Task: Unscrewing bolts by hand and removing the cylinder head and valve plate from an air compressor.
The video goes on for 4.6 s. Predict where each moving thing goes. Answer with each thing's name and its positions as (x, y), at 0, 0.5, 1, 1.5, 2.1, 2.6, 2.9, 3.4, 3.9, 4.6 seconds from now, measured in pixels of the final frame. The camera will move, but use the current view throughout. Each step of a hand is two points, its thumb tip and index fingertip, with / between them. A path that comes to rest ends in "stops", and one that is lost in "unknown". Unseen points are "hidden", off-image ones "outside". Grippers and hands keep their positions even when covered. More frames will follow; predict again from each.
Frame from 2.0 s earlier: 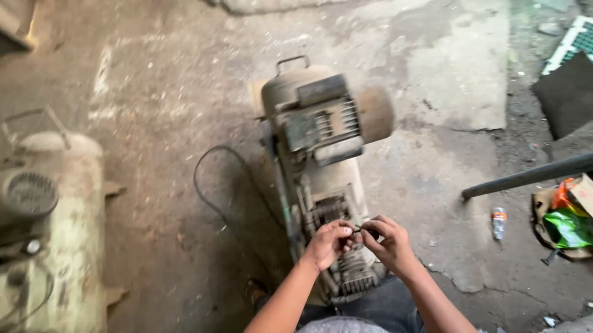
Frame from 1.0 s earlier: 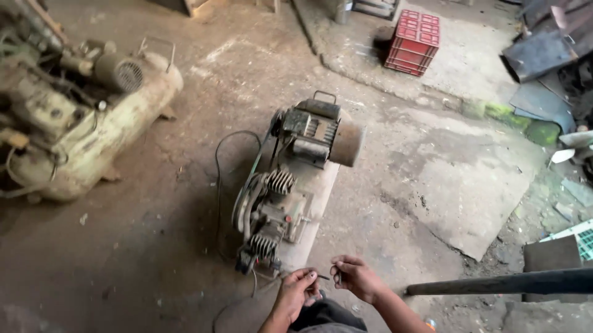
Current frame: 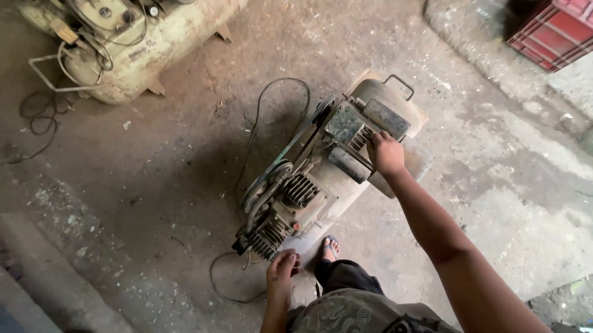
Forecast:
small silver hex key: (299, 270) (290, 242) (291, 201) (292, 164) (301, 171) (301, 168) (305, 171) (310, 171) stops
left hand: (293, 256)/(295, 251) (294, 242)/(293, 240) (322, 223)/(323, 224) (289, 164)/(292, 160) (300, 171)/(305, 169) (302, 171)/(301, 169) (304, 172)/(305, 169) (311, 173)/(311, 172) (303, 171)/(301, 169) (306, 172)/(308, 168)
right hand: (368, 140)/(373, 145) (377, 148)/(380, 139) (323, 207)/(318, 202) (307, 171)/(308, 170) (305, 177)/(307, 177) (300, 162)/(310, 173) (312, 175)/(310, 178) (312, 172)/(312, 169) (309, 169)/(308, 165) (311, 163)/(311, 161)

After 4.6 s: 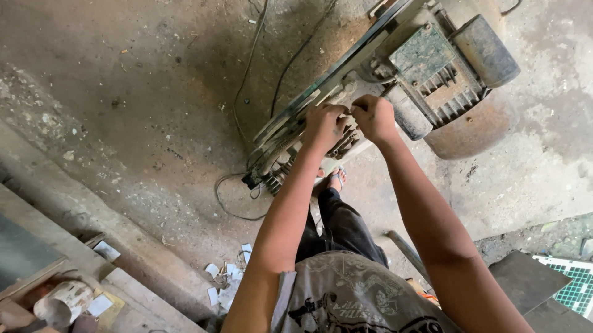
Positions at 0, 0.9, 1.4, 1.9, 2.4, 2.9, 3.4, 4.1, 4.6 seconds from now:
small silver hex key: (349, 113) (356, 132) (356, 131) (355, 133) (357, 133) (359, 133) (357, 132) (360, 140) (364, 132)
left hand: (345, 120)/(348, 115) (350, 141)/(357, 135) (360, 137)/(357, 133) (358, 136)/(357, 134) (361, 134)/(356, 137) (359, 139)/(357, 133) (356, 161)/(337, 129) (346, 166)/(334, 130) (347, 167)/(333, 129)
right hand: (354, 107)/(353, 103) (362, 130)/(358, 130) (359, 132)/(357, 130) (356, 138)/(362, 143) (364, 131)/(366, 136) (371, 127)/(371, 128) (358, 135)/(355, 130) (368, 136)/(359, 134) (367, 128)/(365, 125)

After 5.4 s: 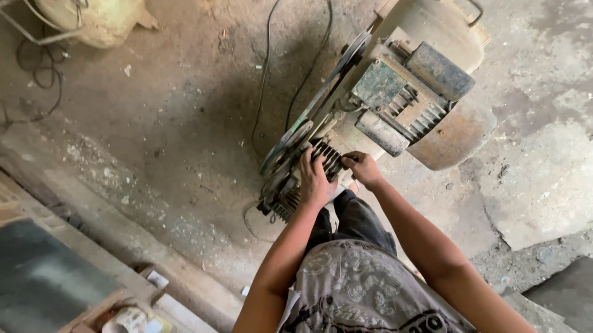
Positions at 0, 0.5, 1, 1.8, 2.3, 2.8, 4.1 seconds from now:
left hand: (336, 176)/(324, 158) (336, 177)/(313, 150) (335, 176)/(313, 152) (341, 154)/(334, 162) (334, 151)/(339, 146) (344, 156)/(341, 155) (344, 155)/(337, 161)

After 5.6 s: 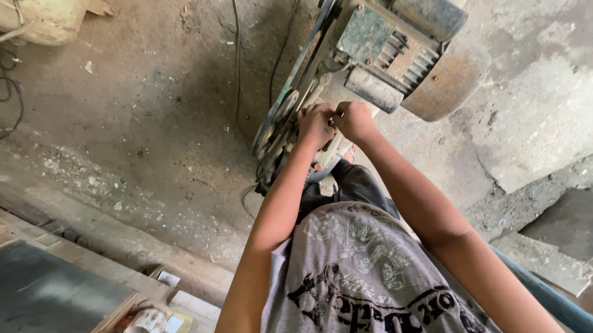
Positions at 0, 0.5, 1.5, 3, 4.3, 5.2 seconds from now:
small silver hex key: (332, 119) (335, 125) (339, 119) (300, 123) (256, 168) (266, 162)
left hand: (335, 122)/(333, 127) (337, 127)/(337, 126) (339, 123)/(336, 120) (308, 127)/(305, 125) (266, 169)/(266, 166) (275, 167)/(275, 164)
right hand: (333, 117)/(336, 117) (341, 126)/(338, 125) (341, 112)/(341, 106) (341, 124)/(338, 120) (335, 127)/(339, 127) (335, 133)/(335, 127)

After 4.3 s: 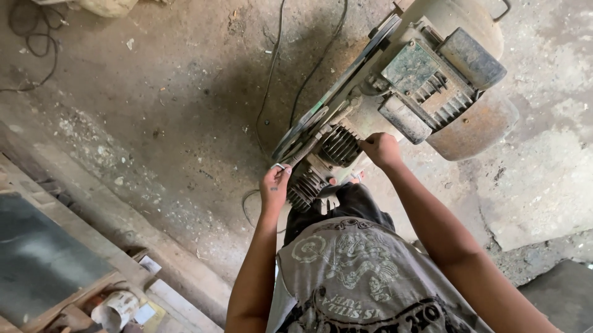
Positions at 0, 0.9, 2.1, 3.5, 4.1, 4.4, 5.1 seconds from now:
small silver hex key: (280, 166) (291, 162) (339, 141) (339, 143) (350, 143) (364, 145) (391, 139)
dark steel bolt: (359, 143) (359, 142) (361, 143) (361, 147) (361, 147) (366, 146) (386, 134)
left hand: (289, 169)/(289, 167) (299, 169)/(299, 167) (346, 149)/(345, 146) (343, 150)/(347, 149) (352, 147)/(356, 142) (368, 145)/(369, 141) (398, 134)/(395, 134)
right hand: (360, 145)/(363, 146) (359, 150)/(360, 145) (364, 148)/(363, 143) (370, 142)/(371, 143) (371, 144)/(370, 144) (375, 146)/(374, 146) (397, 142)/(393, 144)

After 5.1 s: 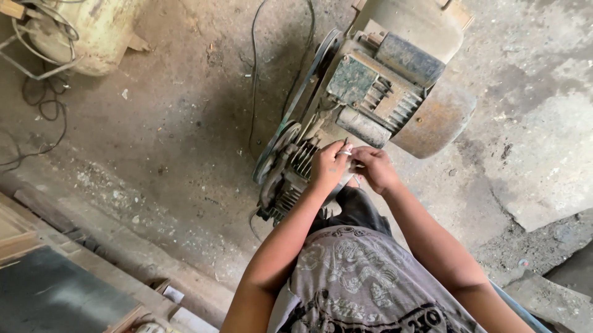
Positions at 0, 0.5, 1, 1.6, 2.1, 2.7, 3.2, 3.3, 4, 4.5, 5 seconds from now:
small silver hex key: (344, 153) (361, 146) (308, 162) (283, 161) (308, 137) stops
dark steel bolt: (347, 144) (372, 147) hidden hidden (380, 91) stops
left hand: (349, 147)/(348, 147) (353, 152)/(357, 148) (308, 160)/(309, 155) (284, 166)/(284, 160) (312, 142)/(307, 145) (312, 141)/(312, 138) (316, 141)/(314, 140) (315, 137)/(312, 139) (314, 141)/(310, 140) stops
right hand: (352, 153)/(349, 156) (366, 147)/(367, 144) (376, 103)/(380, 103) (377, 109)/(378, 104) (312, 139)/(314, 128) (308, 130)/(319, 142) (314, 128)/(319, 124) (311, 134)/(318, 134) (310, 136)/(316, 135) (309, 135)/(318, 135) (308, 139)/(310, 127)

